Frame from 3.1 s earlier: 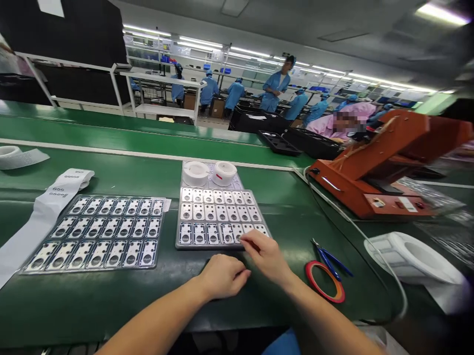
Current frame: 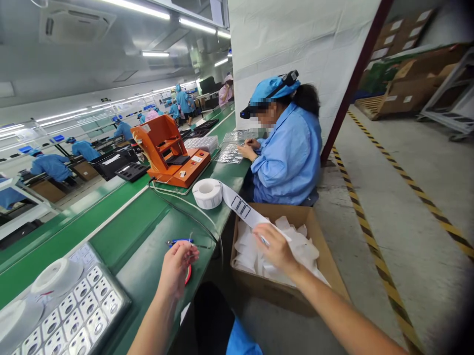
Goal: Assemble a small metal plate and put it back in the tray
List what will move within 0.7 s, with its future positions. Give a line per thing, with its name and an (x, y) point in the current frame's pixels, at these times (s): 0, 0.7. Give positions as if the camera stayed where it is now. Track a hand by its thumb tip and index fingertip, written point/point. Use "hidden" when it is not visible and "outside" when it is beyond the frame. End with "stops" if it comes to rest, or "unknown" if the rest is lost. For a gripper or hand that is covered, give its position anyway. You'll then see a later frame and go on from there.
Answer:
small metal plate: (190, 242) outside
white roll of adhesive stickers: (212, 194) (160, 243)
small adhesive sticker: (264, 240) outside
left hand: (191, 243)/(191, 248) outside
right hand: (258, 234)/(254, 234) outside

